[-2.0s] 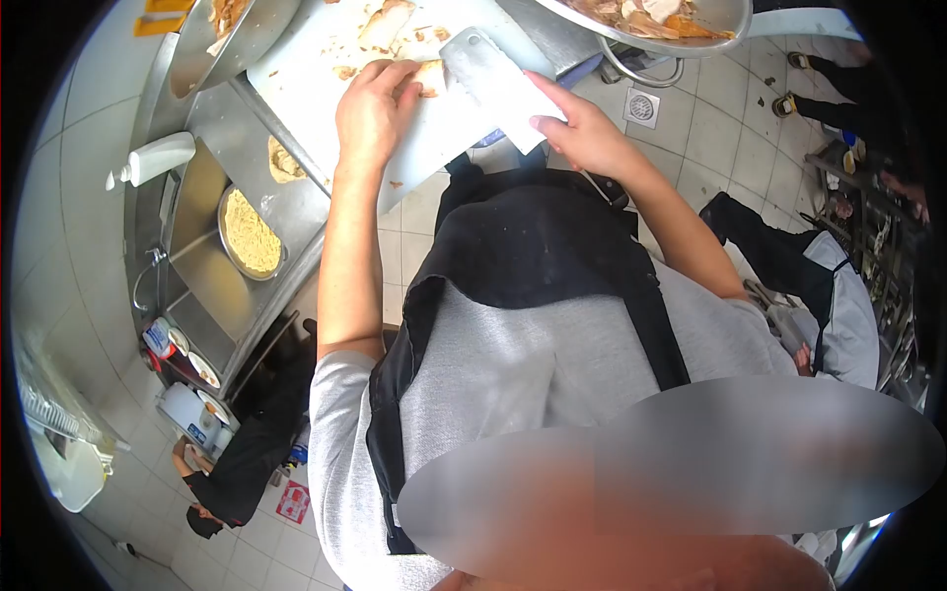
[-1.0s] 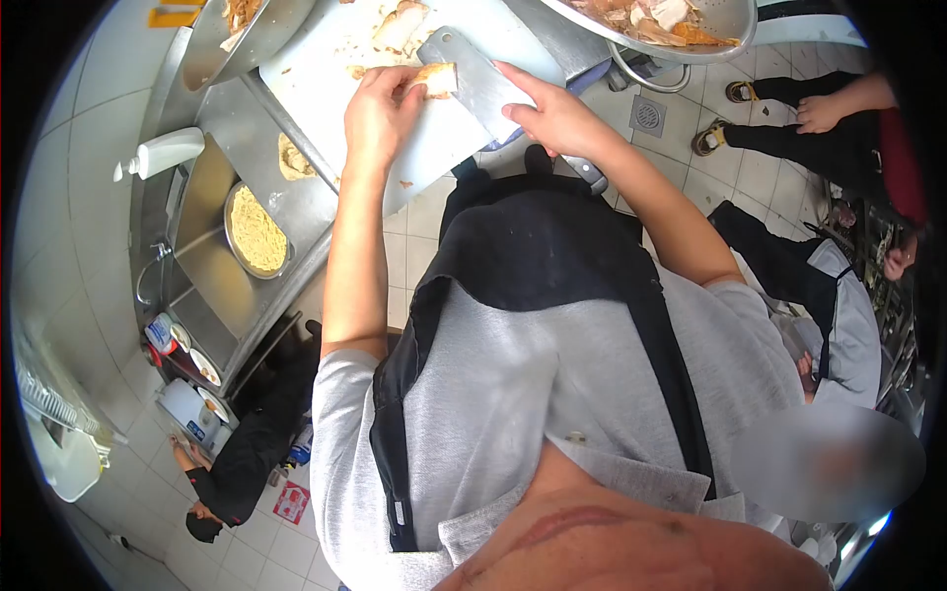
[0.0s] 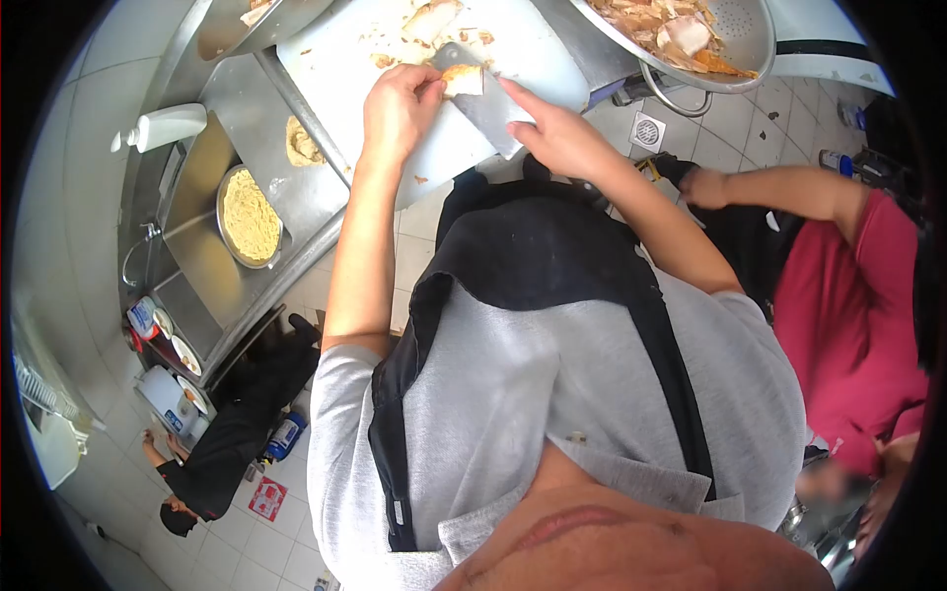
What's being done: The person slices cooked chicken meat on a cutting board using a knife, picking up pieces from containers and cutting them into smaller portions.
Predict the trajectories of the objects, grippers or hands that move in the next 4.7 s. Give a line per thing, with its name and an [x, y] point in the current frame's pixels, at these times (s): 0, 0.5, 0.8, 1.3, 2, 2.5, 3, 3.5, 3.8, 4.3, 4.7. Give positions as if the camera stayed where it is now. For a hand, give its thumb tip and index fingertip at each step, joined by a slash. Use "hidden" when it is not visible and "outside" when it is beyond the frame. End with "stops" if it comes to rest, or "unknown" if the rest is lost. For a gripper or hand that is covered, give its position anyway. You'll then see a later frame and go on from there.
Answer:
steel cleaver with black handle: [485, 98] [493, 61] [475, 45] [477, 43] [480, 65] [483, 67] [474, 69] [469, 64] [468, 74] [470, 63] [454, 73]
golden-edged piece of white chicken meat: [460, 80] [423, 68] [391, 62] [369, 67] stops
left hand: [441, 83]/[435, 75] [414, 81]/[406, 58] [385, 77]/[382, 55] [465, 95]/[443, 73] [461, 87]/[447, 71] [456, 87]/[444, 67] [445, 88]/[434, 70] [448, 87]/[434, 76] [449, 91]/[437, 82] stops
right hand: [510, 124]/[501, 78] [539, 102]/[524, 53] [528, 80]/[502, 37] [541, 82]/[489, 32] [559, 99]/[498, 63] [551, 105]/[495, 61] [549, 107]/[485, 61] [530, 100]/[472, 56] [543, 110]/[479, 67] [531, 99]/[477, 56] [518, 98]/[461, 61]

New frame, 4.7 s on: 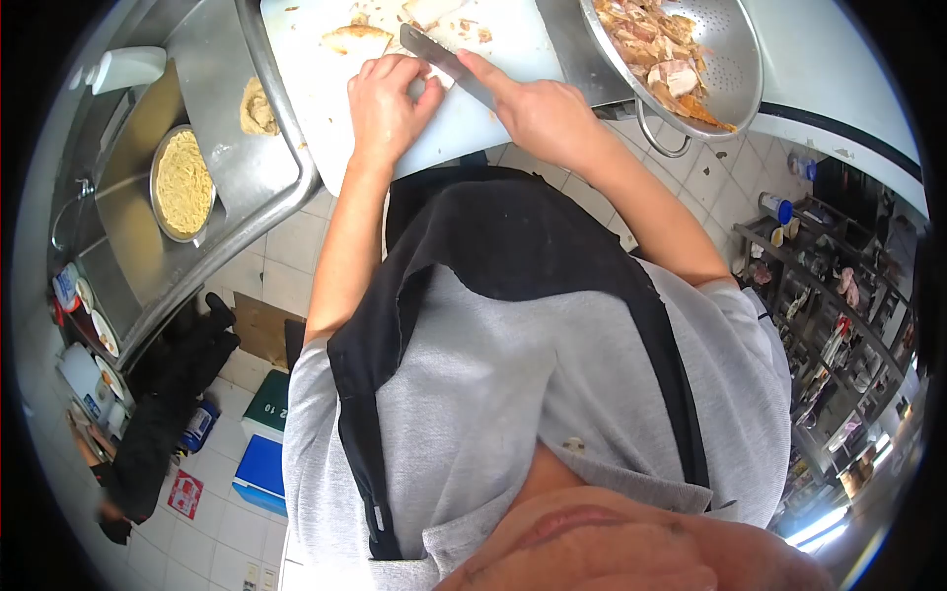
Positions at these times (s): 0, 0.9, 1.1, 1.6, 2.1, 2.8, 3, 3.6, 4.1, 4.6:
steel cleaver with black handle: [450, 65] [449, 94] [462, 77] [467, 72] [418, 86] [400, 82] [395, 84] [407, 90] [405, 79] [401, 95]
golden-edged piece of white chicken meat: [358, 38] [362, 41] [379, 60] [390, 83] [390, 89] [387, 91] [386, 92] [389, 95] [384, 95] [375, 97]
left hand: [433, 84]/[426, 76] [340, 47]/[339, 22] [355, 67]/[359, 42] [367, 106]/[368, 83] [385, 98]/[370, 86] [383, 100]/[367, 92] stops
right hand: [506, 105]/[463, 55] [504, 125]/[459, 78] [514, 117]/[471, 69] [520, 110]/[484, 58] [489, 122]/[433, 82] [472, 113]/[413, 73] [467, 118]/[405, 82] [479, 125]/[421, 84] [457, 102]/[409, 62] [466, 130]/[409, 88]

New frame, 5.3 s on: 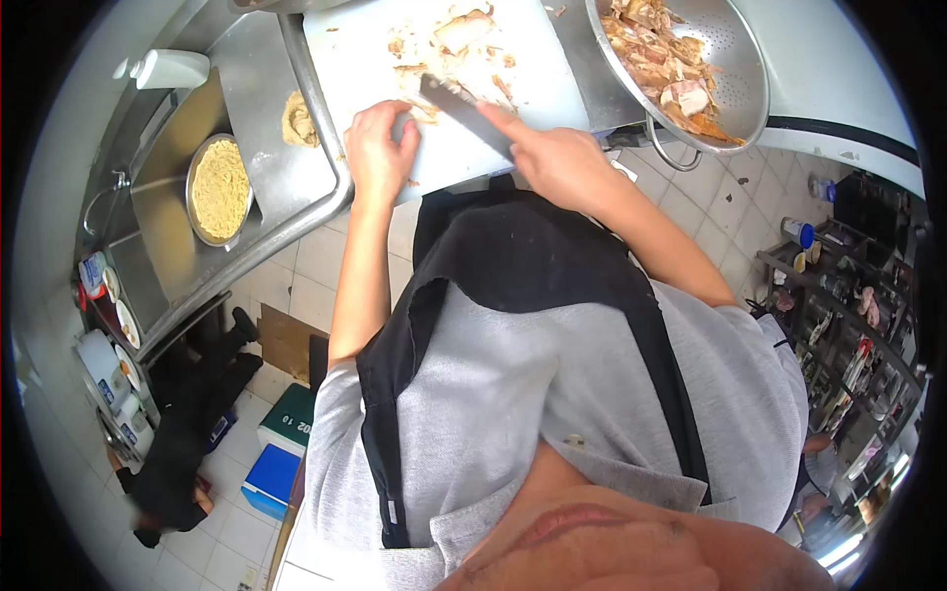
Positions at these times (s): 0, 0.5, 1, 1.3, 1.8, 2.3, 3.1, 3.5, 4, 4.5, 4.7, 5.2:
steel cleaver with black handle: [469, 115] [498, 72] [531, 51] stops
handful of sliced chicken strips: [451, 89] [455, 87] [459, 90] [433, 73] [413, 22] outside hidden hidden hidden hidden hidden hidden
small chicken scraps: hidden hidden hidden hidden [508, 93] [508, 93] [522, 83] [480, 93] [465, 57] hidden hidden hidden
left hand: [414, 121]/[411, 107] [431, 104]/[441, 68] [437, 99]/[453, 77] [427, 84]/[423, 73] [407, 28]/[407, 24] outside [506, 78]/[517, 61] [468, 116]/[484, 93] [460, 48]/[459, 42] outside outside [453, 67]/[441, 48]
right hand: [522, 151]/[484, 102] [541, 128]/[519, 73] [546, 87]/[548, 45] [546, 87]/[548, 45] [548, 88]/[549, 46] [552, 89]/[552, 45] [548, 88]/[549, 45] [545, 87]/[547, 46] [546, 87]/[549, 45] [546, 85]/[550, 46] stops

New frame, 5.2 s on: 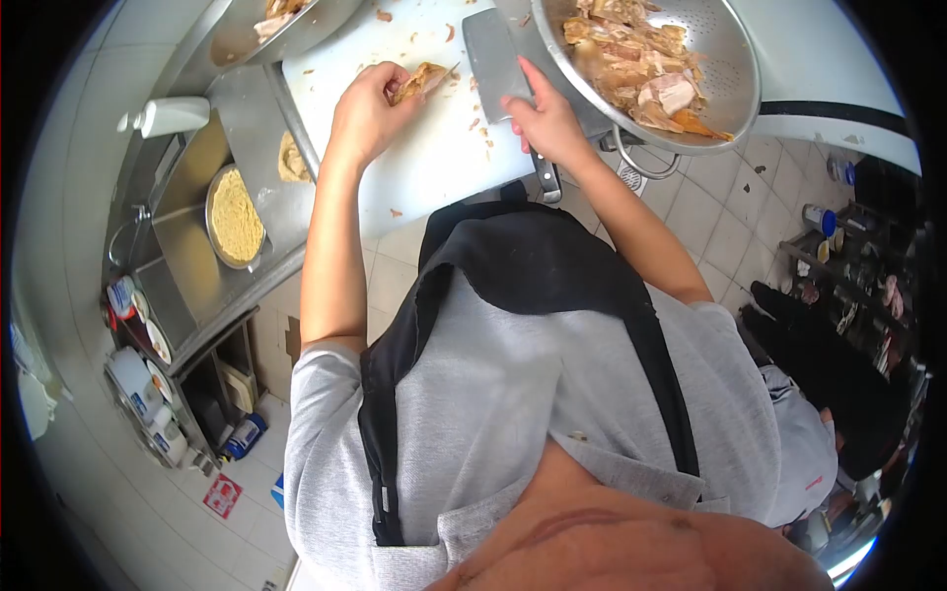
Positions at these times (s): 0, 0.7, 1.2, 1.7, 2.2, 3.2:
steel cleaver with black handle: [497, 66] [469, 109] [489, 131] [494, 141] [480, 135] [462, 129]
chicken chunk with browned skin: [419, 83] [416, 112] [430, 123] [430, 125] [431, 125] [418, 125]
left hand: [413, 101]/[400, 83] [395, 127]/[394, 116] [414, 120]/[419, 99] [415, 117]/[422, 100] [416, 118]/[420, 101] [408, 122]/[416, 105]
right hand: [504, 101]/[518, 64] [509, 146]/[494, 99] [523, 166]/[508, 117] [529, 176]/[512, 127] [512, 166]/[497, 120] [491, 162]/[460, 115]

